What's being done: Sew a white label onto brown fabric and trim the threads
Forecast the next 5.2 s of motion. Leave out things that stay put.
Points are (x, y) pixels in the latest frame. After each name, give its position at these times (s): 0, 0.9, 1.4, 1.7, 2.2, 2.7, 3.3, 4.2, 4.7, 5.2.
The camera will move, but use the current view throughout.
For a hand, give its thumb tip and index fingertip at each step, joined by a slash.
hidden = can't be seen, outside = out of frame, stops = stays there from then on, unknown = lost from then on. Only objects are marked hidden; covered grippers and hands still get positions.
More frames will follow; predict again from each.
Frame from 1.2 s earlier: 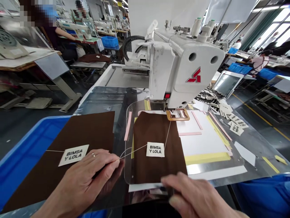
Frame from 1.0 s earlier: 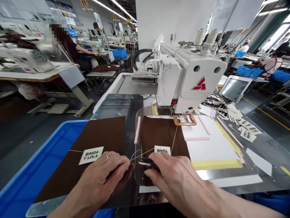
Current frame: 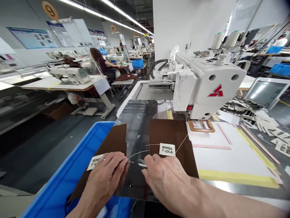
brown fabric piece with white label: (104, 154) (80, 178) (57, 200) (69, 198) hidden hidden hidden hidden hidden hidden
brown fabric piece with white label: (171, 147) (159, 145) (159, 146) (159, 145) (164, 140) (176, 134) (174, 136) (175, 138) stops
thread snips on orange cord: (144, 163) (129, 167) (117, 171) (179, 167) (189, 152) (180, 142) (177, 146) (177, 146) (177, 147) (178, 149)
right hand: (152, 176)/(151, 177) (139, 177)/(141, 183) (127, 178)/(128, 179) (180, 171)/(184, 179) (192, 157)/(195, 161) (179, 145)/(183, 149) (177, 149)/(179, 152) (176, 149)/(179, 153) (177, 152)/(179, 154) (177, 152)/(178, 155)

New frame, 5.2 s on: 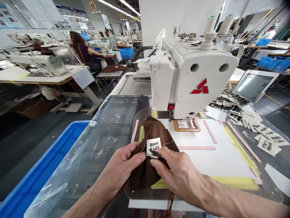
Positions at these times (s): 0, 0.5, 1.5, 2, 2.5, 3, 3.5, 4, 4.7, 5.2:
brown fabric piece with white label: (150, 151) (151, 152) (153, 150) (153, 150) (153, 152) (153, 152) (153, 152) stops
thread snips on orange cord: (158, 156) (154, 156) (159, 157) (160, 157) (163, 154) (162, 157) (161, 158) (158, 163) (164, 155) (164, 157)
right hand: (156, 160)/(158, 164) (156, 160)/(158, 166) (159, 161)/(163, 166) (158, 161)/(162, 165) (160, 160)/(165, 164) (160, 162)/(165, 166) (159, 162)/(166, 167) (158, 167)/(165, 171) (161, 160)/(172, 163) (160, 160)/(158, 159)

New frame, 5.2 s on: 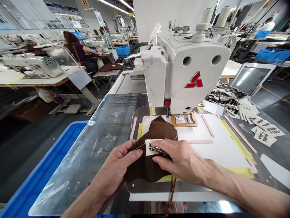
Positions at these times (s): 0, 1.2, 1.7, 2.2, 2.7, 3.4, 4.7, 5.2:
thread snips on orange cord: (161, 153) (156, 161) (162, 152) (155, 163) (159, 157) (157, 161) (159, 153) (164, 150)
left hand: (145, 149)/(147, 143) (151, 152)/(152, 146) (151, 154)/(152, 145) (152, 153)/(153, 144) (151, 155)/(152, 143) (150, 156)/(150, 141) (143, 155)/(143, 142) (146, 150)/(143, 138)
right hand: (158, 155)/(156, 154) (160, 156)/(163, 167) (162, 152)/(167, 162) (160, 159)/(163, 167) (162, 157)/(165, 165) (160, 159)/(162, 168) (161, 154)/(157, 156) (158, 151)/(165, 158)

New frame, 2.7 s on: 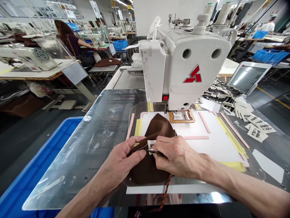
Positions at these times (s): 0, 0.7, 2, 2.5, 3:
brown fabric piece with white label: (152, 148) (152, 147) (152, 142) (148, 143) (149, 145)
thread snips on orange cord: (156, 152) (154, 156) (156, 148) (161, 145) (173, 122)
left hand: (148, 150)/(149, 139) (147, 150)/(147, 137) (140, 150)/(140, 138) (143, 145)/(140, 133) (138, 142)/(137, 132)
right hand: (159, 152)/(162, 160) (157, 154)/(159, 162) (158, 148)/(154, 151) (155, 146)/(162, 153) (166, 126)/(178, 136)

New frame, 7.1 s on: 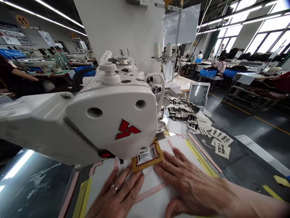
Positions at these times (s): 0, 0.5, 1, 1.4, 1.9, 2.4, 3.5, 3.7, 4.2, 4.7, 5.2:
small white backing patch: (147, 159) (146, 158) (147, 157) (147, 157) (146, 158) (146, 158) hidden hidden hidden (148, 151) (148, 151)
left hand: outside/(144, 178) (145, 213)/(146, 178) (148, 211)/(147, 170) (149, 210)/(146, 167) (144, 204)/(141, 169) (143, 202)/(143, 167) unknown
right hand: outside/(152, 167) outside/(149, 169) (161, 211)/(151, 166) (159, 216)/(147, 160) outside/(145, 162) outside/(143, 160) outside outside outside outside outside

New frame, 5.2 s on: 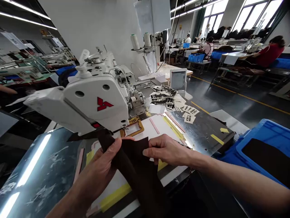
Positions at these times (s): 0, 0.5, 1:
plain brown fabric piece: (138, 170) (137, 163) (136, 152)
left hand: (122, 141)/(131, 139) (118, 159)/(104, 176) (116, 144)/(103, 157)
right hand: (143, 154)/(156, 158) (155, 147)/(160, 146) (150, 132)/(151, 132)

